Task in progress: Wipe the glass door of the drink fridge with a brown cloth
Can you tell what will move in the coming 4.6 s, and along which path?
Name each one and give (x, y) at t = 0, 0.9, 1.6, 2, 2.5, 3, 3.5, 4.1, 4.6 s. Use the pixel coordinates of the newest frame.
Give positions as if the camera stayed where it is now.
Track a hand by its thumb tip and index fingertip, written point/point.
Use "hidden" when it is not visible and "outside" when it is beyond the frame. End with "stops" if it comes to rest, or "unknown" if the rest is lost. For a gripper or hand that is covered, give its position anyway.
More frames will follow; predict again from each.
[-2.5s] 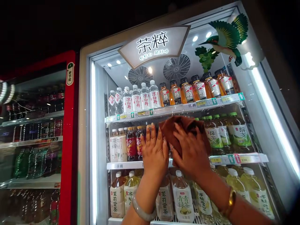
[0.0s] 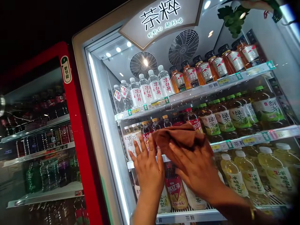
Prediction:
brown cloth: (179, 140) (189, 136) (189, 151) (165, 144) (177, 154) (197, 155) (213, 173) (264, 168) outside
left hand: (154, 151)/(149, 135) (159, 161)/(153, 145) (170, 167)/(167, 150) (157, 165)/(152, 146) (191, 149)/(177, 131) (200, 153)/(201, 135) (205, 168)/(204, 150) (264, 166)/(263, 146) outside
right hand: (175, 162)/(169, 143) (181, 161)/(179, 140) (186, 176)/(182, 154) (160, 167)/(156, 146) (201, 153)/(199, 132) (223, 151)/(217, 134) (233, 165)/(225, 149) (277, 160)/(267, 143) outside

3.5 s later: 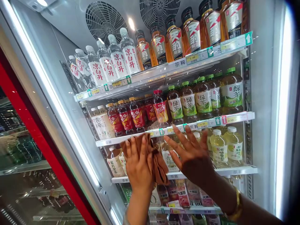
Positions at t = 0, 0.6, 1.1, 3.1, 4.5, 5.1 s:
brown cloth: (149, 156) (190, 152) (244, 140) (156, 143) (149, 161) (133, 159)
left hand: (149, 151)/(145, 137) (194, 150)/(196, 135) (262, 151)/(257, 129) (164, 148)/(161, 131) (157, 162)/(152, 148) (141, 157)/(137, 144)
right hand: (171, 149)/(166, 136) (207, 145)/(205, 131) (262, 146)/(255, 124) unknown

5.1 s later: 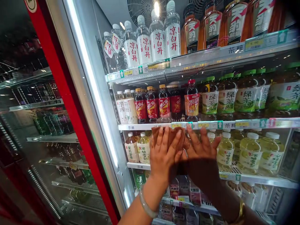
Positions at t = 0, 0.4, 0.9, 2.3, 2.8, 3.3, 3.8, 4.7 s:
brown cloth: (169, 145) (141, 139) (161, 154) (231, 159) (234, 149) (248, 168) (267, 171) outside
left hand: (175, 145)/(176, 130) (143, 136)/(139, 122) (169, 154)/(169, 140) (220, 175)/(224, 153) (197, 157)/(199, 141) (198, 159)/(204, 145) (201, 159)/(209, 147) (239, 152)/(250, 134)
right hand: (180, 146)/(179, 131) (183, 134)/(184, 116) (177, 153)/(175, 138) (220, 196)/(222, 168) (241, 162)/(233, 146) (234, 174)/(224, 160) (251, 174)/(253, 159) (289, 158)/outside

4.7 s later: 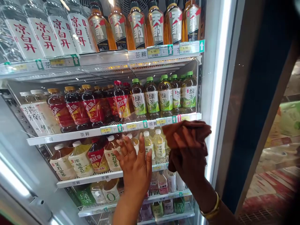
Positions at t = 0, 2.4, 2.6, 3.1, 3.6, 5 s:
brown cloth: (187, 139) (178, 192) (180, 197) (187, 214) (194, 215) outside
left hand: (147, 152)/(142, 138) (148, 194)/(145, 190) (154, 199)/(151, 201) (159, 210)/(156, 212) (166, 219)/(165, 216) outside/(154, 224)
right hand: (175, 151)/(175, 136) (169, 198)/(166, 195) unknown

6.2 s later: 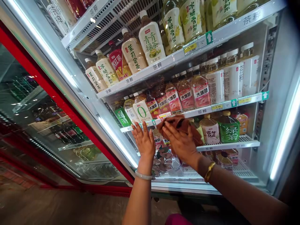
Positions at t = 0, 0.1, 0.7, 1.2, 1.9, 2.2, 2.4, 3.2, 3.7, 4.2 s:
brown cloth: (180, 129) (172, 133) (173, 127) (227, 123) outside outside outside (161, 108) (122, 99) (73, 52)
left hand: (150, 131)/(143, 121) (149, 132)/(143, 122) (156, 131)/(148, 119) (196, 124)/(187, 111) outside outside (270, 120)/(266, 96) (148, 124)/(142, 111) (122, 106)/(111, 91) (91, 78)/(77, 59)
right hand: (171, 137)/(162, 127) (165, 139)/(155, 130) (168, 138)/(158, 131) (215, 131)/(206, 121) outside unknown

